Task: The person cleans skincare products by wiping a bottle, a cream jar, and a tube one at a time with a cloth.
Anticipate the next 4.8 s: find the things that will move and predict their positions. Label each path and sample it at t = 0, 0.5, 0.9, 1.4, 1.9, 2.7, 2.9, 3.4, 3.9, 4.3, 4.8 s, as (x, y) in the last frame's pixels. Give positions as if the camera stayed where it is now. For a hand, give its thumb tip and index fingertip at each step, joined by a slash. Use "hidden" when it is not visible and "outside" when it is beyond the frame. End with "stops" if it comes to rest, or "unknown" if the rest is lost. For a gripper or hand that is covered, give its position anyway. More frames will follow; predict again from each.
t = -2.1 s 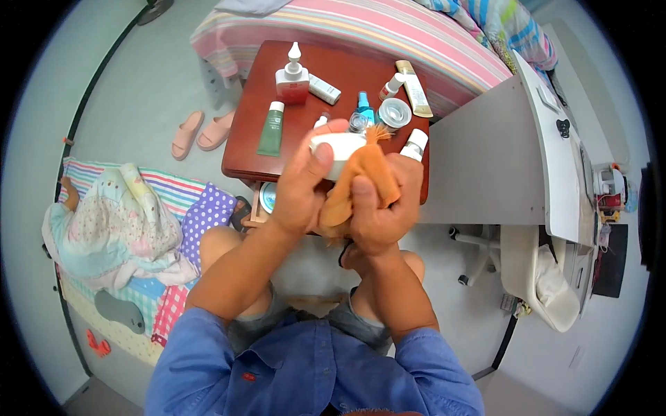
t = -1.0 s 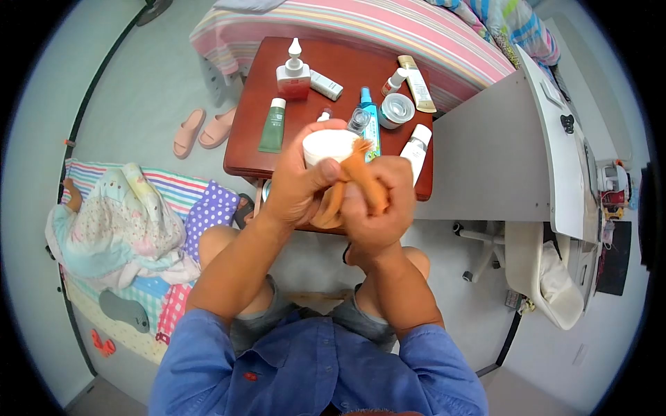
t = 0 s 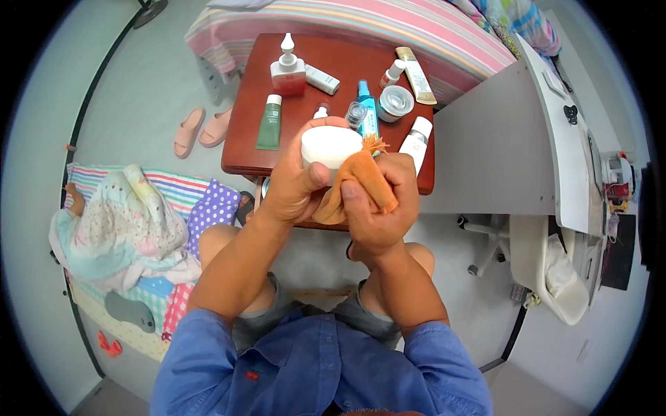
white cream jar: (331, 150) (335, 142) (341, 161) (346, 178) (344, 157) (339, 147) (340, 153) (348, 171) (347, 176) (346, 167) (347, 162)
orange cloth: (358, 180) (367, 177) (371, 172) (381, 158) (383, 163) (371, 164) (381, 161) (383, 151) (375, 150) (383, 150) (385, 155)
left hand: (326, 167)/(343, 114) (335, 151)/(340, 107) (361, 191)/(353, 132) (363, 211)/(359, 143) (351, 166)/(349, 128) (319, 134)/(345, 120) (350, 170)/(348, 123) (355, 194)/(356, 136) (347, 192)/(358, 141) (356, 200)/(354, 138) (328, 147)/(350, 128)
right hand: (349, 177)/(374, 161) (355, 174)/(371, 161) (362, 169)/(368, 155) (368, 154)/(376, 144) (371, 161)/(388, 146) (378, 151)/(381, 142) (370, 157)/(385, 141) (370, 148)/(382, 137) (363, 151)/(373, 139) (367, 148)/(381, 135) (377, 146)/(388, 137)

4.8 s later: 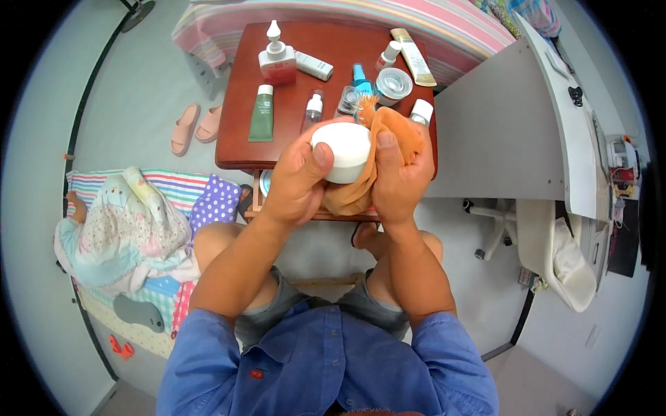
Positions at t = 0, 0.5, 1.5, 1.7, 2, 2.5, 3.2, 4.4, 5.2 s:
white cream jar: (341, 152) (347, 157) (337, 143) (333, 145) (328, 135) (322, 130) (335, 150) (326, 134) (343, 155)
orange cloth: (383, 142) (388, 135) (378, 144) (377, 147) (359, 162) (342, 169) (380, 139) (349, 165) (390, 130)
left hand: (319, 137)/(344, 115) (339, 164)/(357, 122) (295, 120)/(337, 110) (316, 137)/(338, 111) (317, 142)/(332, 106) (313, 149)/(328, 106) (360, 186)/(345, 117) (313, 133)/(339, 111) (313, 145)/(351, 124)
right hand: (373, 133)/(385, 122) (385, 128)/(388, 117) (371, 135)/(385, 118) (376, 138)/(382, 121) (331, 167)/(351, 145) (330, 180)/(347, 152) (375, 140)/(376, 125) (333, 168)/(364, 147) (389, 121)/(394, 111)

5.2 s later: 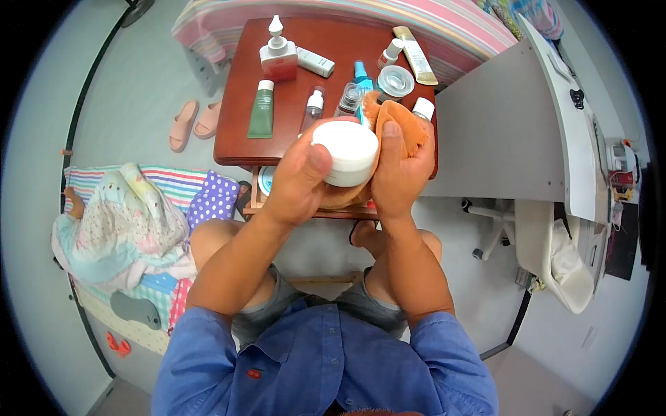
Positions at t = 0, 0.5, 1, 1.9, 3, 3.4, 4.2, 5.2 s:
white cream jar: (344, 152) (326, 129) (331, 156) (339, 139) (334, 147) (335, 158) (333, 133) (330, 152)
orange cloth: (392, 128) (363, 151) (358, 140) (375, 146) (352, 158) (358, 151) (364, 156) (364, 142)
left hand: (315, 141)/(353, 121) (346, 154)/(329, 98) (343, 177)/(345, 116) (325, 125)/(352, 114) (347, 173)/(350, 113) (353, 179)/(350, 122) (324, 128)/(345, 107) (348, 183)/(341, 107)
right hand: (392, 119)/(396, 109) (358, 148)/(370, 132) (339, 148)/(355, 132) (377, 134)/(389, 123) (338, 168)/(353, 147) (345, 157)/(358, 138) (359, 150)/(377, 134) (353, 146)/(363, 133)

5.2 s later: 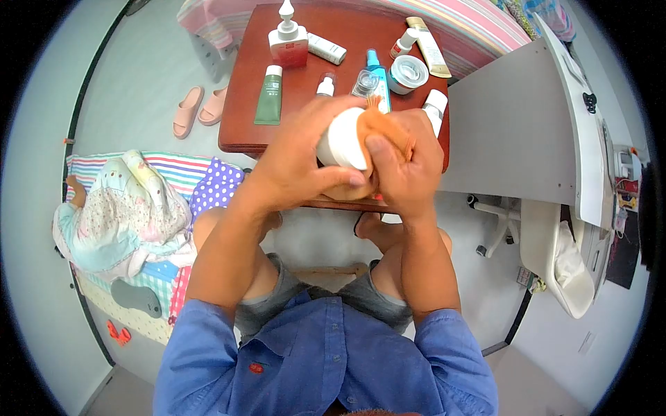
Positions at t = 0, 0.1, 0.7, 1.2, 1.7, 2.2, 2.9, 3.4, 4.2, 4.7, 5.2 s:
white cream jar: (343, 140) (352, 151) (350, 161) (352, 131) (360, 133) (364, 136) (354, 133) (364, 138) (355, 161) (363, 141) (358, 136)
orange cloth: (380, 132) (385, 128) (373, 137) (394, 132) (397, 131) (407, 127) (396, 131) (405, 125) (385, 128) (402, 132) (403, 129)
left hand: (361, 174)/(357, 94) (366, 182)/(368, 105) (361, 176)/(368, 113) (348, 118)/(358, 100) (335, 114)/(363, 98) (350, 125)/(366, 103) (357, 131)/(365, 103) (379, 164)/(365, 99) (362, 179)/(367, 123) (353, 127)/(370, 113) (345, 125)/(364, 107)
right hand: (368, 135)/(378, 122) (366, 130)/(380, 117) (357, 144)/(374, 126) (386, 121)/(399, 113) (401, 122)/(400, 103) (392, 127)/(396, 104) (399, 128)/(398, 115) (407, 119)/(398, 109) (369, 132)/(381, 118) (400, 121)/(408, 114) (394, 116)/(402, 107)

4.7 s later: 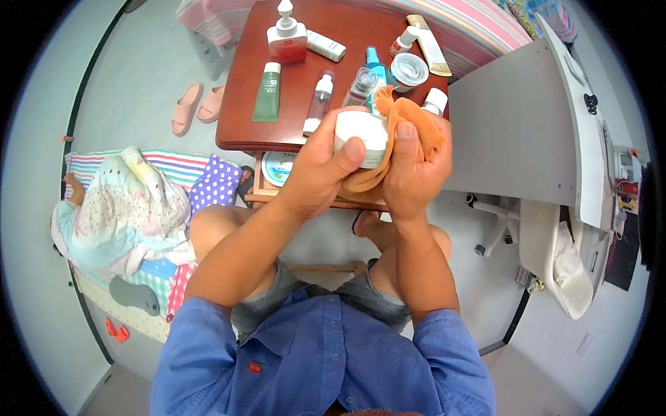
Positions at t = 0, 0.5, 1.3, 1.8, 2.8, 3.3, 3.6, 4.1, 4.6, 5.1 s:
white cream jar: (361, 138) (356, 134) (349, 158) (351, 133) (344, 129) (339, 123) (326, 119) (327, 156) (333, 119) (323, 119)
orange cloth: (401, 130) (402, 127) (379, 127) (393, 133) (391, 125) (382, 127) (353, 134) (348, 144) (364, 139) (356, 143)
left hand: (351, 124)/(368, 111) (342, 122)/(362, 105) (358, 182)/(361, 116) (370, 170)/(364, 109) (341, 121)/(352, 96) (344, 128)/(348, 97) (342, 145)/(326, 79) (339, 169)/(353, 110) (329, 111)/(341, 90) (294, 107)/(340, 92)
right hand: (399, 118)/(406, 111) (393, 114)/(401, 105) (362, 131)/(371, 114) (385, 115)/(385, 107) (393, 111)/(391, 95) (390, 105)/(383, 90) (342, 134)/(356, 113) (334, 151)/(340, 131) (349, 137)/(377, 117) (336, 142)/(358, 122)

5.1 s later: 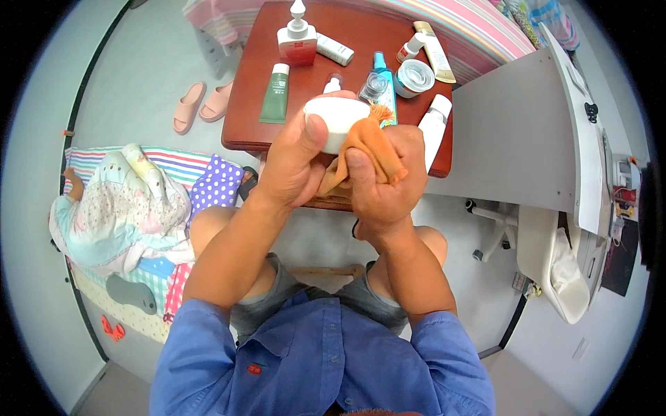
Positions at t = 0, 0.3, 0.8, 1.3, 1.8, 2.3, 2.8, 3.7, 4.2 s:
white cream jar: (336, 123) (356, 130) (354, 127) (358, 128) (357, 138) (357, 132) (356, 126) (352, 134) (345, 120)
orange cloth: (368, 148) (394, 136) (386, 144) (388, 142) (391, 125) (361, 147) (383, 154) (391, 140) (381, 143)
left hand: (310, 109)/(352, 96) (339, 121)/(366, 99) (343, 119)/(361, 97) (349, 118)/(358, 99) (367, 168)/(368, 97) (355, 169)/(366, 114) (359, 129)/(363, 99) (344, 130)/(357, 104) (366, 150)/(345, 85)
right hand: (349, 146)/(370, 127) (394, 115)/(394, 104) (392, 119)/(395, 108) (403, 115)/(394, 104) (385, 125)/(387, 110) (354, 149)/(368, 131) (402, 129)/(396, 114) (401, 132)/(392, 116) (362, 150)/(381, 135)

